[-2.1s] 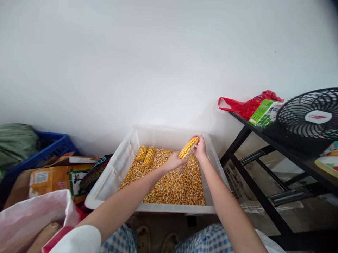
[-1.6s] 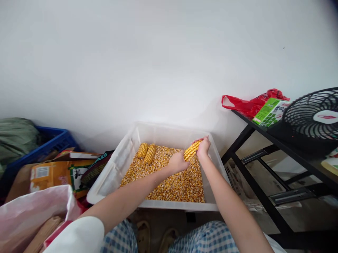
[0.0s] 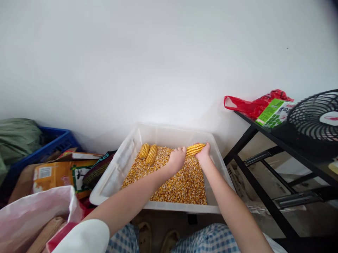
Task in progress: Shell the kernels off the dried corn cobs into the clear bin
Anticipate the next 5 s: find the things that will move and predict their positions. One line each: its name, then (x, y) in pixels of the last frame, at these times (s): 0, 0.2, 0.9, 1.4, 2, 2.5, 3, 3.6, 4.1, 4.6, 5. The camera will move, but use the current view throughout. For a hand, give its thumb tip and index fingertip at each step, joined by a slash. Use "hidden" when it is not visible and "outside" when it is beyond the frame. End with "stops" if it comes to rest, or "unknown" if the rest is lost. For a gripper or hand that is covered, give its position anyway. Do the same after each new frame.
dried yellow corn cob: (191, 150) (193, 150) (193, 152) (183, 146) (185, 146) (185, 146) (195, 152) (193, 154) (190, 156) (185, 151) (186, 152)
left hand: (183, 157)/(184, 151) (185, 153)/(188, 148) (190, 164)/(187, 158) (182, 157)/(179, 150) (185, 155)/(183, 151) (185, 154)/(183, 150) (189, 157)/(189, 152) (189, 164)/(188, 157) (195, 166)/(194, 163) (191, 160)/(190, 157) (191, 159)/(190, 156)
right hand: (207, 143)/(200, 143) (211, 144)/(207, 144) (211, 140)/(203, 142) (201, 134)/(191, 136) (196, 135)/(192, 136) (198, 133)/(193, 135) (213, 141)/(209, 144) (212, 138)/(205, 143) (208, 134)/(200, 138) (198, 134)/(191, 135) (197, 134)/(192, 132)

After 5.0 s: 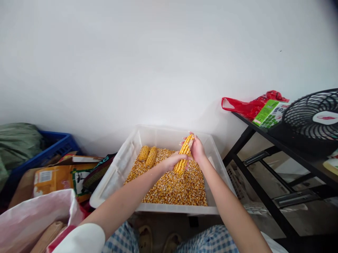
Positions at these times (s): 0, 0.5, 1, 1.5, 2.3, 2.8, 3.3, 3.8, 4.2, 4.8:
left hand: (190, 160)/(189, 158) (189, 158)/(188, 155) (188, 162)/(186, 161) (184, 160)/(182, 156) (183, 162)/(183, 159) (181, 160)/(180, 153) (180, 159)/(180, 151) (181, 157)/(179, 149) (180, 159)/(179, 151) (179, 159)/(177, 153)
right hand: (195, 135)/(191, 134) (196, 134)/(190, 134) (192, 139)/(188, 138) (194, 136)/(189, 139) (191, 138)/(189, 140) (188, 139)/(191, 139) (189, 139)/(190, 138) (191, 136)/(192, 138) (186, 141)/(190, 139) (184, 141)/(190, 140)

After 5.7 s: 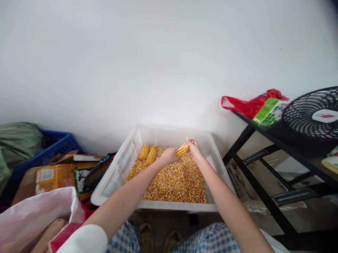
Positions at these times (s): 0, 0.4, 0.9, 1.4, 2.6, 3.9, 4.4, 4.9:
left hand: (180, 159)/(179, 153) (180, 161)/(180, 154) (180, 160)/(179, 157) stops

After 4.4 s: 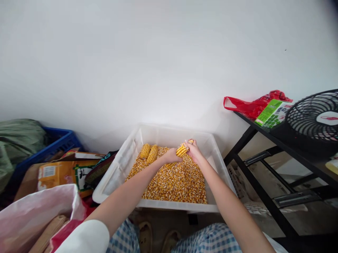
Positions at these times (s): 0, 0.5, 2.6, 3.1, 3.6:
dried yellow corn cob: (180, 152) (178, 151) (189, 152) (186, 154) (188, 151)
left hand: (181, 160)/(181, 157) (183, 159)/(183, 157) (187, 146)/(190, 153) (186, 146)/(195, 152) (183, 144)/(183, 154)

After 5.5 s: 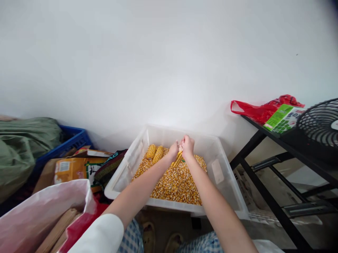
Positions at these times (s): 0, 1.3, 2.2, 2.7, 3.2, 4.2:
dried yellow corn cob: (178, 155) (177, 153) (177, 153) (187, 148) (180, 153) (186, 148)
left hand: (178, 140)/(184, 145) (172, 137)/(178, 147) unknown
right hand: (184, 135)/(184, 143) (187, 132)/(186, 141) (190, 132)/(190, 141) (206, 135)/(205, 142) (193, 131)/(194, 140) (206, 134)/(206, 142)

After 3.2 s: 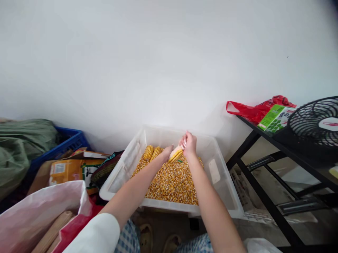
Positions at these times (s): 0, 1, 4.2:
dried yellow corn cob: (176, 153) (183, 148) (174, 152)
right hand: (190, 131)/(191, 140) (203, 134)/(202, 142) (189, 134)/(187, 141)

